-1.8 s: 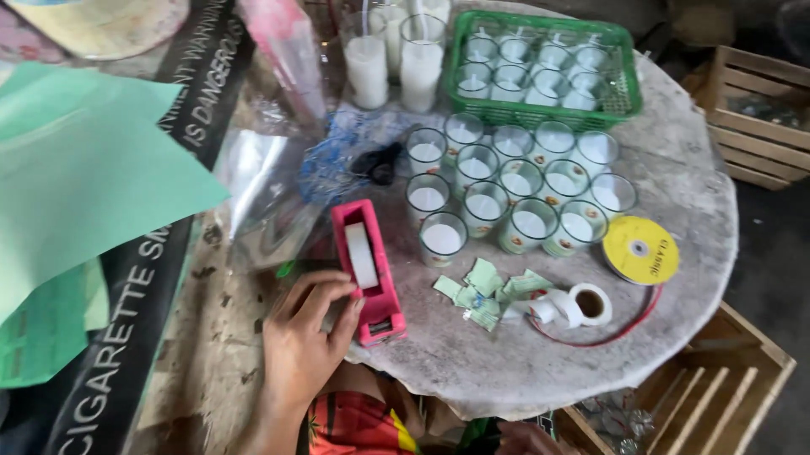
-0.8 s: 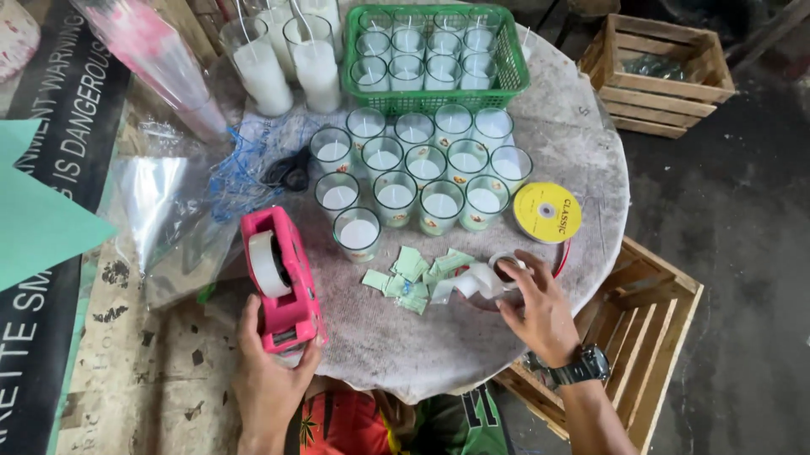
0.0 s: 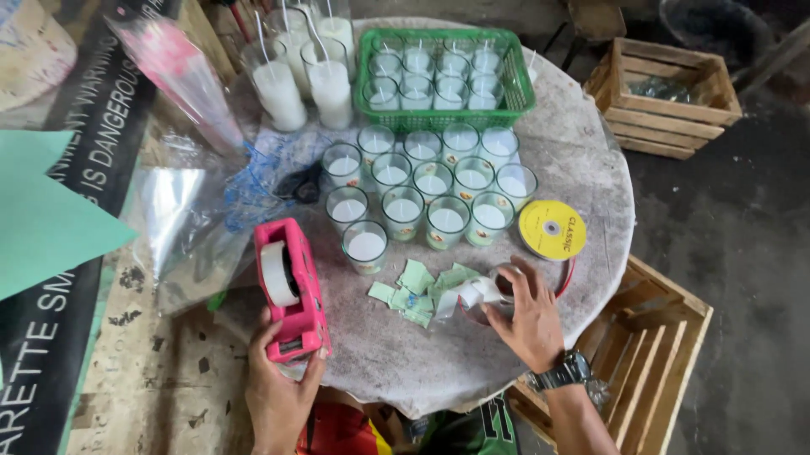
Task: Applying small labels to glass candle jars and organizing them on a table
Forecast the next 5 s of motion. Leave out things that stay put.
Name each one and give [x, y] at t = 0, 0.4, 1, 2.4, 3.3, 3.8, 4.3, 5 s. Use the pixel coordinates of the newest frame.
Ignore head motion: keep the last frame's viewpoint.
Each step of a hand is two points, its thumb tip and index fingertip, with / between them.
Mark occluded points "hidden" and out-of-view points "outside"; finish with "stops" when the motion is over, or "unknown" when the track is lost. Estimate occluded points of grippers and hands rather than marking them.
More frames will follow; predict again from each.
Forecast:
glass candle jar: [482, 95] [482, 95] [482, 95] [482, 95] [493, 161] [446, 357] [434, 426] [396, 411]
left hand: [318, 357]/[276, 323] [323, 356]/[277, 327] [323, 345]/[279, 324] [405, 393]/[398, 370] [407, 371]/[396, 359] [396, 373]/[389, 337] outside/[450, 408] [394, 454]/[372, 388]
right hand: [484, 304]/[500, 270] [487, 306]/[509, 268] [492, 299]/[511, 267] [516, 108]/[508, 98] [496, 192]/[513, 177] [460, 388]/[470, 376] [462, 429]/[425, 398] [444, 425]/[436, 378]

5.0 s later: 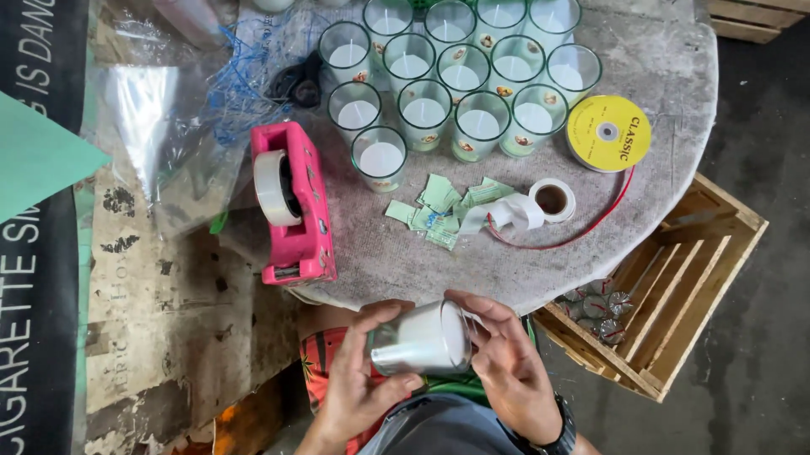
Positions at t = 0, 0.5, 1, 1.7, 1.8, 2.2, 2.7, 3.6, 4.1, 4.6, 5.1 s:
glass candle jar: [423, 340] [439, 357] [427, 336] [423, 272] [423, 272] [423, 272] [423, 272] [423, 272] [423, 272] [423, 272] [444, 277]
small green paper label: hidden hidden hidden hidden hidden hidden [460, 172] [431, 298] [419, 334] [383, 323] [406, 322]
left hand: [421, 379]/[394, 312] [411, 389]/[422, 315] [443, 364]/[424, 293] [413, 310]/[383, 258] [394, 311]/[378, 260] [388, 306]/[388, 275] [383, 298]/[383, 269] [395, 317]/[398, 284] [405, 341]/[408, 333] [372, 328]/[365, 328] [393, 323]/[386, 317]
right hand: [479, 359]/[468, 305] [447, 398]/[457, 308] [450, 365]/[448, 299] [478, 204]/[474, 195] [446, 192]/[449, 180] [447, 183]/[458, 181] [481, 173]/[484, 176] [448, 300]/[460, 266] [432, 329]/[427, 321] [434, 319]/[463, 269] [465, 286]/[448, 223]

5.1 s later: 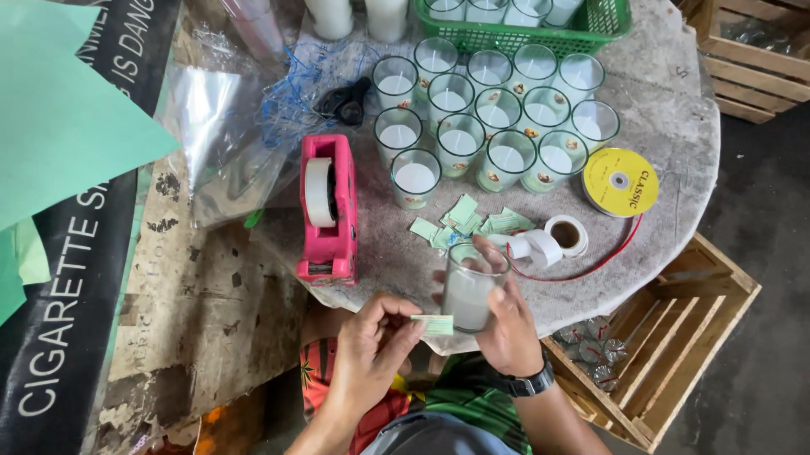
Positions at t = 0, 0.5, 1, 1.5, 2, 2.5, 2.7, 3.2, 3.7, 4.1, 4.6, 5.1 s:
glass candle jar: [472, 287] [452, 299] [449, 300] [451, 298] [441, 306] [364, 316] [367, 302] [368, 294] [421, 316] [436, 321] [448, 326] [418, 318]
small green paper label: [433, 325] [452, 329] [450, 324] [451, 326] [443, 330] [365, 333] [366, 319] [369, 312] [417, 351] [436, 355] [461, 351] [421, 342]
left hand: [420, 325]/[415, 318] [441, 321]/[425, 323] [442, 320]/[425, 321] [445, 323]/[422, 330] [422, 328]/[402, 336] [310, 261]/[311, 268] [308, 268]/[298, 249] [302, 301]/[297, 303] [398, 373]/[382, 374] [423, 353]/[395, 355] [400, 383]/[388, 323] [428, 437]/[409, 355]
right hand: [493, 295]/[475, 242] [475, 326]/[456, 270] [459, 331]/[455, 266] [457, 335]/[459, 264] [448, 340]/[449, 267] [371, 348]/[369, 278] [368, 336]/[371, 263] [375, 328]/[376, 263] [423, 354]/[427, 272] [440, 362]/[443, 274] [473, 361]/[441, 288] [429, 355]/[423, 280]

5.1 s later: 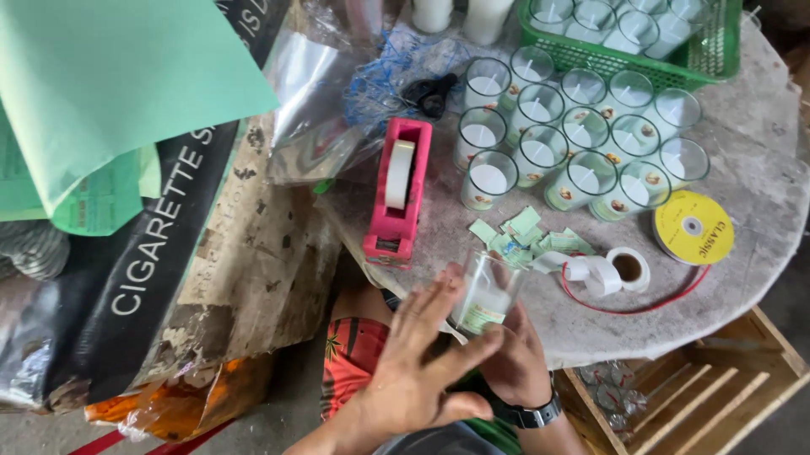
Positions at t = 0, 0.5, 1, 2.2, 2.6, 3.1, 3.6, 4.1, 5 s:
glass candle jar: [487, 294] [431, 281] [431, 278] [488, 330] [492, 328] [488, 319] [494, 318] [560, 345] [767, 102]
small green paper label: [482, 318] [422, 299] [425, 295] [499, 346] [498, 343] [503, 340] [517, 345] hidden hidden
left hand: [486, 403]/[483, 323] [388, 222]/[384, 234] [386, 259]/[382, 263] [510, 327]/[504, 322] [507, 320]/[503, 317] [501, 326]/[497, 284] [511, 338]/[499, 271] [557, 379]/[606, 327] [764, 121]/outside
right hand: [494, 330]/[492, 263] [428, 311]/[430, 252] [427, 305]/[434, 248] [510, 318]/[487, 293] [517, 316]/[488, 287] [496, 344]/[490, 291] [533, 326]/[506, 290] [607, 313]/[568, 308] [636, 308]/[622, 296]

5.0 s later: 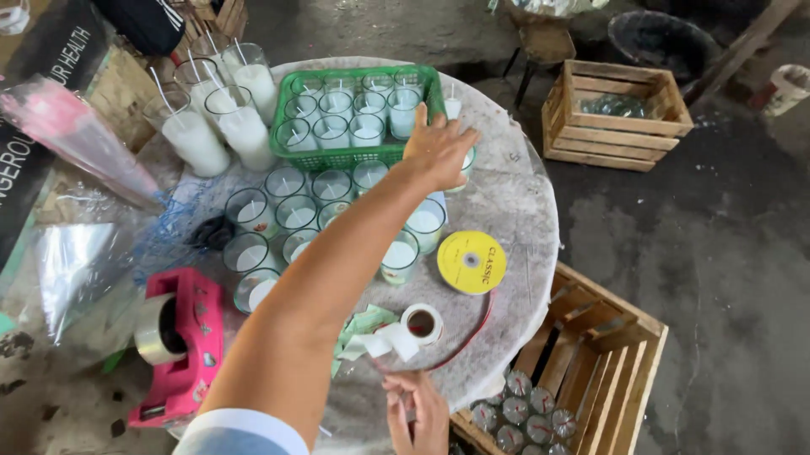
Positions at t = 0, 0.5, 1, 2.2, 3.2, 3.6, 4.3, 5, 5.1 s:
glass candle jar: [458, 167] [445, 175] [455, 181] [416, 310] [416, 310] [416, 310] [416, 310] [420, 328] [424, 331]
white sticker roll: [421, 325] [421, 325] [421, 325] [424, 398] [352, 406] [357, 420] [336, 428] [308, 439] [308, 439]
small round picture sticker: hidden hidden hidden [410, 415] [325, 436] [285, 445] [338, 417] [353, 367] [375, 362]
left hand: [464, 181]/[472, 135] [457, 116]/[446, 94] [451, 163]/[449, 181] [403, 391]/[397, 388] [295, 400]/[301, 392] [275, 442]/[298, 390] [330, 421]/[319, 417] [341, 366]/[337, 376] [359, 357]/[359, 364]
right hand: [394, 393]/[385, 383] [388, 397]/[394, 402] [399, 389]/[388, 385] [408, 426]/[415, 415] [345, 439]/[355, 424] [336, 449]/[334, 407] [349, 420]/[347, 423] [413, 339]/[435, 294] [417, 353]/[441, 310]

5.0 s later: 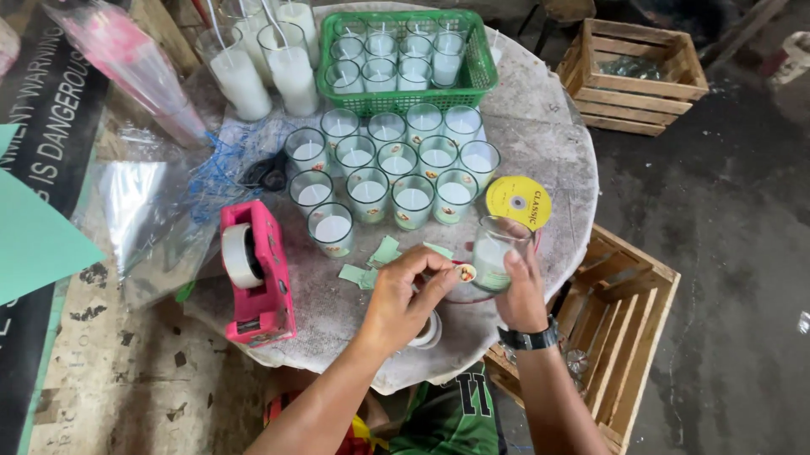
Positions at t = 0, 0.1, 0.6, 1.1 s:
glass candle jar: [497, 253] [495, 259] [482, 269] [478, 269]
small green paper label: [491, 281] [489, 284] [479, 293] [475, 298]
left hand: [456, 271]/[452, 280] [468, 265]/[467, 272] stops
right hand: [497, 260]/[507, 224] [490, 278]/[511, 239] [507, 269]/[508, 235] [505, 265]/[501, 231]

